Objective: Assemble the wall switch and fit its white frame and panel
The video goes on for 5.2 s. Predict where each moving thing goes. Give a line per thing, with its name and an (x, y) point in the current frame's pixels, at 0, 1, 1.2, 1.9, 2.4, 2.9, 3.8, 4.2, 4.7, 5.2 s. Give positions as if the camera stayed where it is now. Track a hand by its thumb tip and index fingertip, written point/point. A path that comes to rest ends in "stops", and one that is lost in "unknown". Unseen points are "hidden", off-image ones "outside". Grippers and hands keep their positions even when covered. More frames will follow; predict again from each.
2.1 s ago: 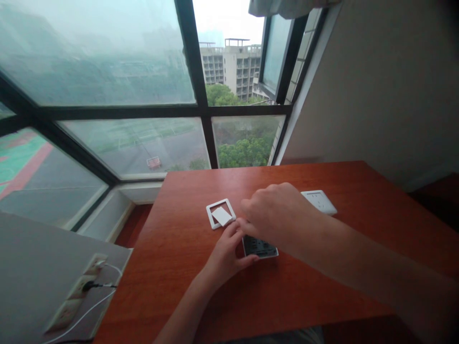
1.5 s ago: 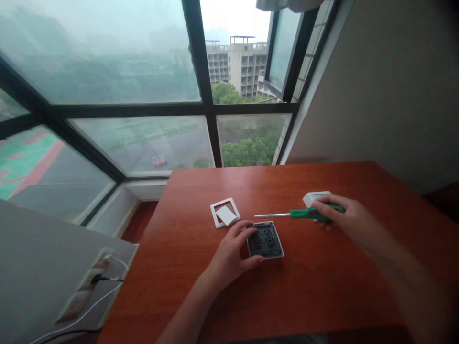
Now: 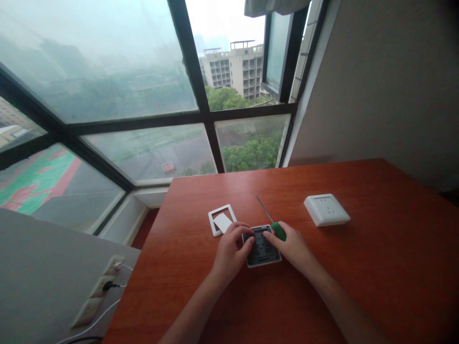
green-handled screwdriver: (273, 222) (273, 221) (273, 221) (274, 220) (274, 220) (274, 221) (263, 220) (260, 219) (267, 225) (271, 226)
white rocker panel: (223, 223) (224, 224) (224, 224) (253, 246) (256, 248) (255, 246) (255, 245) (254, 245) (255, 247) (256, 250)
left hand: (252, 239)/(255, 237) (228, 230)/(223, 213) (227, 228)/(224, 214) (257, 260)/(260, 233) (259, 264)/(261, 234) (257, 260)/(259, 232) (249, 245)/(247, 228) (252, 242)/(250, 228) (254, 251)/(249, 228) (238, 237)/(237, 222)
right hand: (266, 233)/(274, 239) (265, 233)/(274, 238) (264, 232)/(274, 239) (264, 233)/(274, 238) (264, 233)/(273, 238) (264, 233)/(274, 238) (259, 236)/(270, 233) (256, 233)/(269, 230) (261, 244)/(270, 234) (267, 232)/(269, 235)

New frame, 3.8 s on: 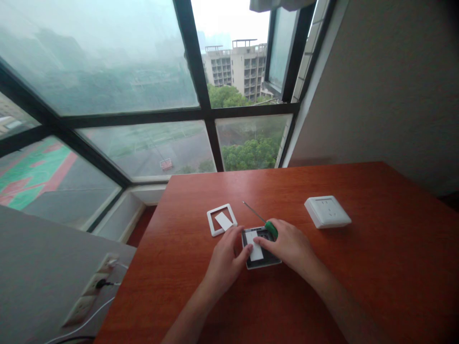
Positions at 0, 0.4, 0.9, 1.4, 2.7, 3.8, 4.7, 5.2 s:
green-handled screwdriver: (263, 221) (260, 219) (266, 226) (271, 227) (279, 224) (275, 227) (271, 226) (272, 234)
white rocker panel: (224, 222) (224, 222) (224, 222) (224, 222) (268, 248) stops
left hand: (249, 245)/(247, 228) (251, 243)/(250, 228) (253, 252)/(248, 228) (237, 238)/(237, 221) (268, 266)/(276, 235) (271, 263)/(273, 233) (262, 243)/(265, 232) (262, 243)/(265, 232)
right hand: (258, 237)/(269, 234) (256, 233)/(268, 231) (261, 245)/(270, 235) (267, 233)/(269, 236) (274, 232)/(273, 240) (270, 237)/(269, 235) (266, 237)/(268, 236) (266, 250)/(269, 232)

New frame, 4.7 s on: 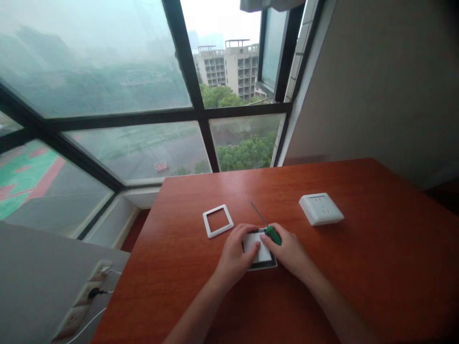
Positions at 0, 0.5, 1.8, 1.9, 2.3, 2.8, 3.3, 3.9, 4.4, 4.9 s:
green-handled screwdriver: (267, 226) (267, 233) (278, 231) (278, 231) (277, 231) (276, 233) (275, 234) (275, 232) (279, 239) (275, 241)
white square switch frame: (218, 221) (218, 221) (235, 230) (250, 239) (258, 249) stops
left hand: (258, 243)/(261, 231) (258, 243)/(261, 232) (235, 242)/(231, 215) (248, 259)/(246, 224) (255, 274)/(256, 235) (260, 272)/(254, 233) (260, 274)/(251, 231) (256, 273)/(252, 233) (255, 271)/(253, 233) (254, 268)/(250, 234)
right hand: (262, 237)/(264, 235) (262, 250)/(265, 232) (272, 242)/(269, 236) (273, 241)/(269, 236) (273, 241)/(268, 237) (270, 246)/(268, 237) (269, 246)/(267, 236) (270, 244)/(267, 237) (276, 252)/(274, 243) (273, 255)/(271, 241)

